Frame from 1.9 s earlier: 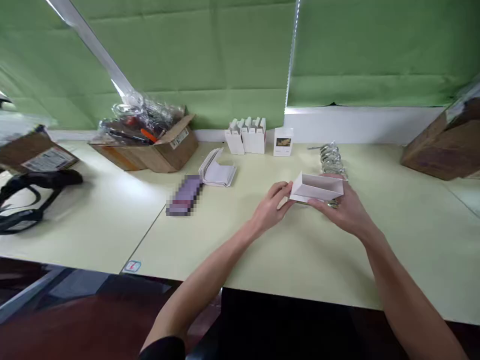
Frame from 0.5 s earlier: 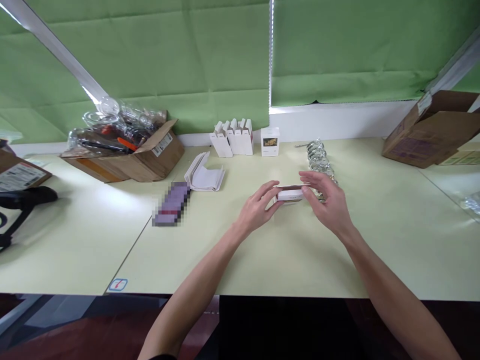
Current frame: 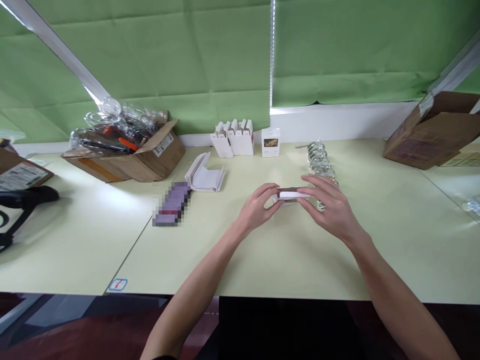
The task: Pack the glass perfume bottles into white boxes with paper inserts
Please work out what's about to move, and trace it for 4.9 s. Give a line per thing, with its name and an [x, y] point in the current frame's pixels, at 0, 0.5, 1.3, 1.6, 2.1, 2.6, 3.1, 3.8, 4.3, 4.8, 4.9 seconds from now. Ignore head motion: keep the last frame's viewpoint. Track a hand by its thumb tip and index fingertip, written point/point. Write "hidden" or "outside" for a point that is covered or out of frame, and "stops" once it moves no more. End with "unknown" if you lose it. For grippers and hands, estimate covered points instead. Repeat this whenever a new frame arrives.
white perfume box with picture: [291, 195] [284, 189] [280, 186] stops
glass perfume bottle: hidden [334, 200] [334, 200] [334, 200] [329, 195] [292, 217] [289, 215] stops
left hand: [281, 201]/[283, 194] [274, 195]/[276, 183] [278, 198]/[267, 170] [273, 198]/[267, 178] [276, 212]/[285, 213] [287, 224]/[287, 216] stops
right hand: [301, 200]/[297, 194] [291, 207]/[287, 196] [362, 175]/[351, 179] [339, 202]/[339, 197] [329, 198]/[328, 196] [294, 221]/[296, 224] [335, 214]/[330, 211] [305, 205]/[299, 204] [294, 210]/[286, 210] [293, 210]/[284, 216] [294, 210]/[283, 215]

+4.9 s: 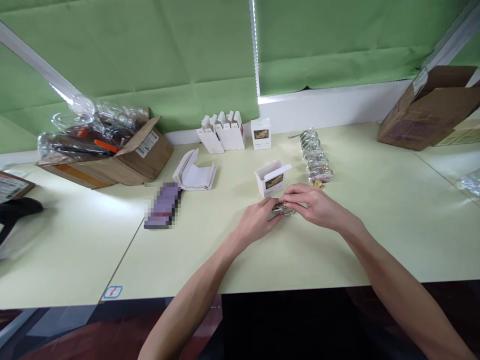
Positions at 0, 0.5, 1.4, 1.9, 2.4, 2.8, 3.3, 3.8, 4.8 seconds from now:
gold bottle cap: hidden hidden [286, 206] [288, 203] [287, 206] [287, 205] [287, 204] [287, 203] [291, 197]
right hand: [287, 203]/[277, 209] [284, 203]/[283, 204] [286, 206]/[278, 206] [289, 207]/[278, 190] [286, 205]/[287, 206] [284, 204]/[285, 208] [283, 201]/[286, 209] [281, 205]/[282, 207] [292, 198]/[286, 193]

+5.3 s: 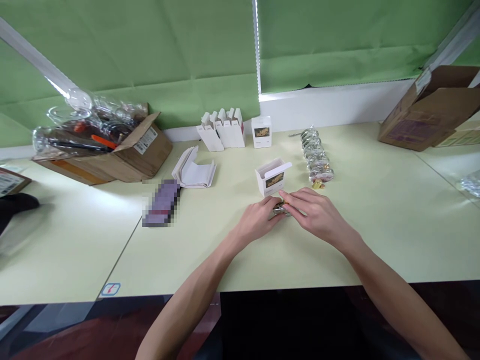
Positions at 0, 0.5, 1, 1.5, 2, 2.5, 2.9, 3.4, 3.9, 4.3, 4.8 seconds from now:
white perfume box with picture: [273, 178] [273, 178] [273, 178] [275, 178] [284, 194] [287, 197] [287, 196] [286, 198] [285, 198] [286, 196] [288, 189]
glass perfume bottle: [280, 208] [282, 209] [286, 210] [297, 194] [287, 186] [283, 192] [283, 192] [282, 193] hidden hidden hidden
gold bottle cap: [283, 197] [285, 200] [288, 201] [315, 184] [311, 179] [293, 187] [294, 190] [293, 194] [285, 193] [287, 191] [287, 185]
left hand: [282, 214]/[281, 205] [284, 214]/[282, 207] [278, 205]/[268, 197] [269, 186]/[269, 177] [274, 200]/[279, 184] [274, 201]/[279, 183] [274, 201]/[278, 184] [274, 201]/[280, 182] [275, 200]/[281, 182] [275, 199]/[281, 180] [276, 197]/[283, 184]
right hand: [287, 206]/[278, 193] [289, 205]/[279, 192] [283, 212]/[289, 212] [302, 198]/[305, 193] [296, 191]/[293, 179] [292, 194]/[287, 193] [291, 195]/[286, 194] [292, 197]/[286, 198] [294, 196]/[283, 198] [297, 195]/[285, 191] [304, 190]/[299, 184]

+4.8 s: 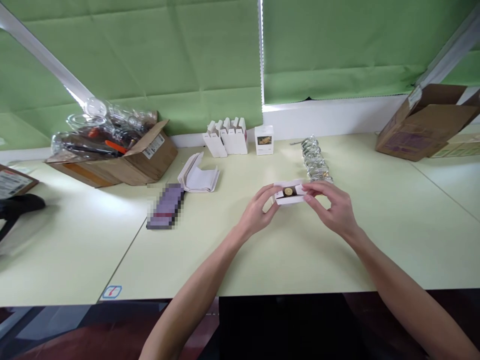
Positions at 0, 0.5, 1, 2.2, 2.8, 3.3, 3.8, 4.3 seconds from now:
left hand: [277, 202]/[284, 190] [278, 203]/[282, 188] [278, 202]/[283, 194] [278, 194]/[277, 184] [276, 191]/[279, 186] stops
right hand: [305, 197]/[300, 190] [298, 200]/[296, 186] [299, 199]/[301, 181] [299, 180]/[292, 182] [295, 179]/[291, 177] [295, 179]/[292, 183] [293, 180]/[288, 183] [292, 180]/[287, 184]

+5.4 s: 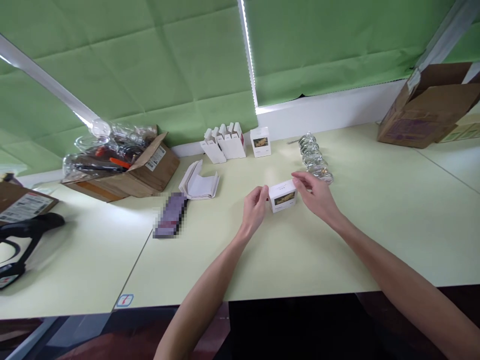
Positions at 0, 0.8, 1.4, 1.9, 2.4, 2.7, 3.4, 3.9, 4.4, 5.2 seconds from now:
white perfume box with picture: [283, 197] [270, 180] [261, 151] stops
left hand: [266, 186]/[270, 199] [267, 187]/[264, 181] [258, 158]/[254, 156] [258, 159]/[254, 158] [258, 169]/[251, 160] [204, 192]/[204, 192] [184, 213]/[173, 203] [186, 205]/[185, 203] [236, 169]/[233, 161] [239, 148]/[238, 141]
right hand: [294, 179]/[290, 177] [288, 205]/[285, 199] [284, 218]/[284, 220] [286, 220]/[286, 224] [288, 222]/[288, 223] stops

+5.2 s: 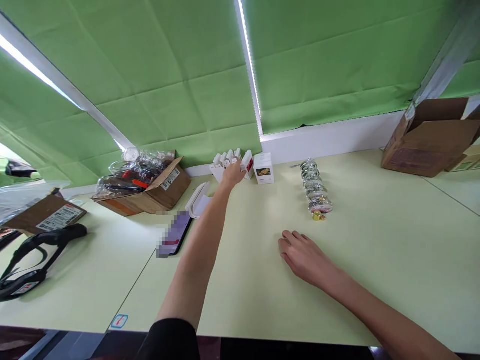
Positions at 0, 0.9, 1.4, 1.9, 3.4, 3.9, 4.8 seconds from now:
white perfume box with open flap: [247, 164] [275, 214] [280, 208] [279, 210] [276, 207] stops
white paper insert: [199, 204] [199, 204] [199, 204] [202, 202] [251, 224] [262, 232] [258, 233]
left hand: [244, 171]/[243, 165] [279, 231]/[284, 230] [241, 200]/[239, 198] [198, 204]/[198, 199] [230, 224]/[235, 208] [271, 286]/[261, 220] [281, 267]/[264, 232]
right hand: [287, 251]/[286, 254] [282, 239]/[280, 221] [287, 225]/[288, 216] [291, 231]/[292, 219] [271, 251]/[261, 241] [277, 245]/[261, 239] [272, 250]/[262, 248]

